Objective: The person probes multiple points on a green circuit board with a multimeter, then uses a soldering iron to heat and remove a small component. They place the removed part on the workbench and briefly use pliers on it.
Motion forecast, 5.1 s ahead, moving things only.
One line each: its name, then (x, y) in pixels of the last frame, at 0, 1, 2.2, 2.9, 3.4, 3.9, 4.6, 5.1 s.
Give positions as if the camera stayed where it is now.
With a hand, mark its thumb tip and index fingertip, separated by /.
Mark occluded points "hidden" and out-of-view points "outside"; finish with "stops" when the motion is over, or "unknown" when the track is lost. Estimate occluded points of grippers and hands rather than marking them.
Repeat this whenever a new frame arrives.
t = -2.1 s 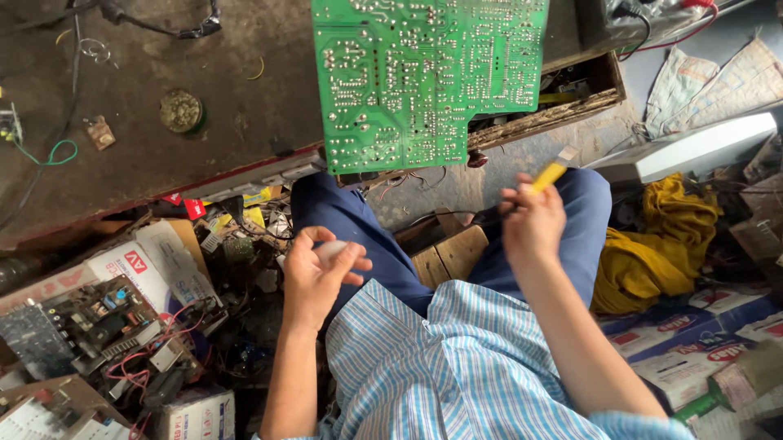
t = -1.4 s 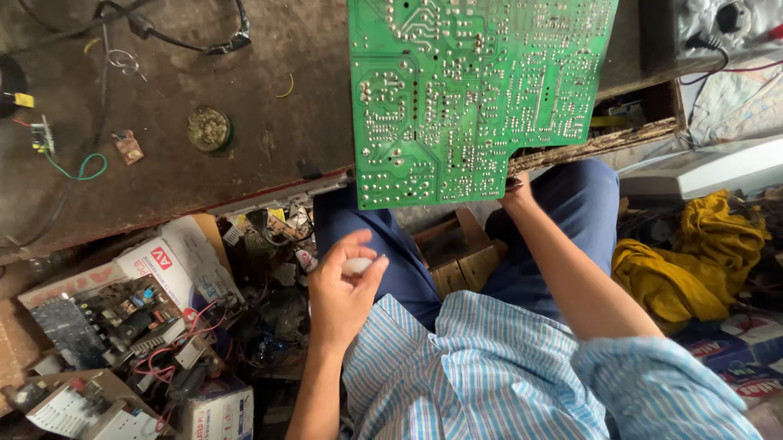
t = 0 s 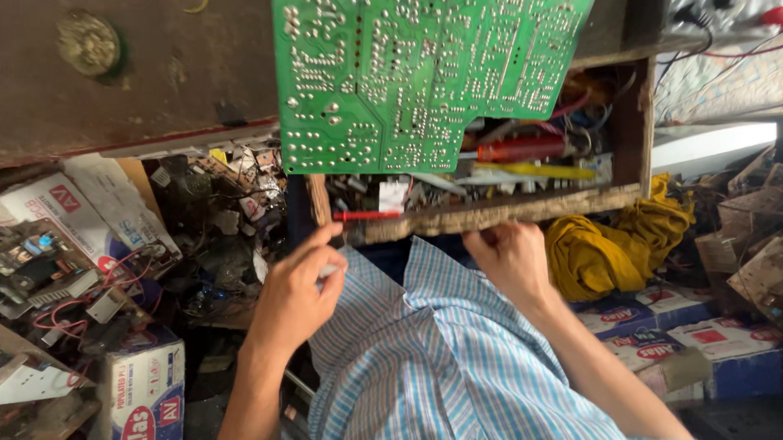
small white component: (328, 269) (366, 240) (360, 244) (360, 248) (388, 264) (399, 266) (399, 268) (393, 266)
wooden tool drawer: (489, 165) (489, 215) stops
red and yellow wire cutters: hidden (482, 166) (513, 229) (507, 246) (607, 260) (494, 260) (465, 268) (458, 268)
left hand: (341, 269)/(335, 264) (386, 236)/(374, 223) (383, 240)/(373, 227) (383, 244)/(372, 229) (404, 259)/(409, 246) (403, 248)/(411, 238) (407, 253)/(416, 244) (417, 261)/(422, 247)
right hand: (468, 230)/(481, 241) (488, 176)/(489, 150) (546, 242)/(540, 212) (531, 259)/(503, 225) (645, 265)/(602, 231) (488, 284)/(494, 237) (469, 294)/(479, 229) (456, 298)/(467, 230)

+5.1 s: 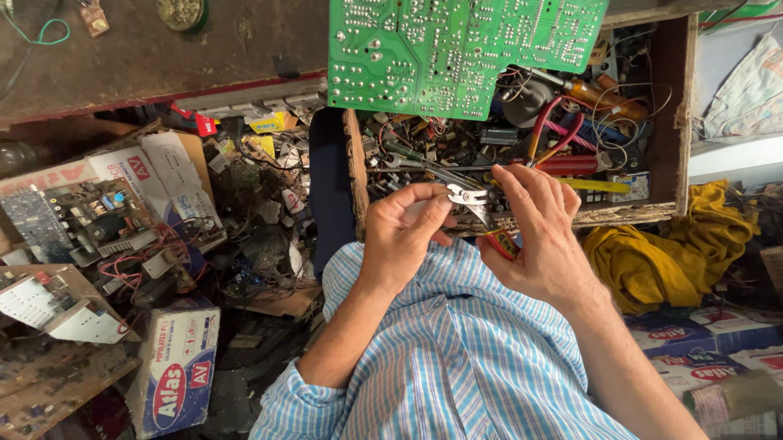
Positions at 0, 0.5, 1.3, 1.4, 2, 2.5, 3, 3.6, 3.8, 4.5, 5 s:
small white component: (421, 208) (424, 213) (428, 217) (429, 217) (432, 225) (431, 224) (430, 224) (430, 224) (428, 223) hidden hidden
red and yellow wire cutters: (487, 211) (487, 218) (490, 221) (491, 221) (495, 229) (494, 229) (493, 228) (494, 228) (492, 227) (523, 190) (534, 135)
left hand: (445, 202)/(451, 192) (450, 207)/(452, 201) (456, 209)/(458, 206) (456, 210)/(459, 206) (460, 218)/(462, 213) (459, 217)/(463, 213) (459, 217)/(462, 213) (460, 217)/(463, 214) (459, 216)/(462, 211) (426, 192)/(430, 186) (416, 188)/(410, 169)
right hand: (484, 247)/(498, 168) (481, 250)/(496, 175) (483, 255)/(496, 190) (483, 255)/(496, 190) (487, 262)/(500, 198) (489, 262)/(498, 198) (489, 262)/(501, 198) (491, 262)/(500, 199) (490, 260)/(500, 198) (516, 222)/(531, 160) (481, 179)/(489, 153)

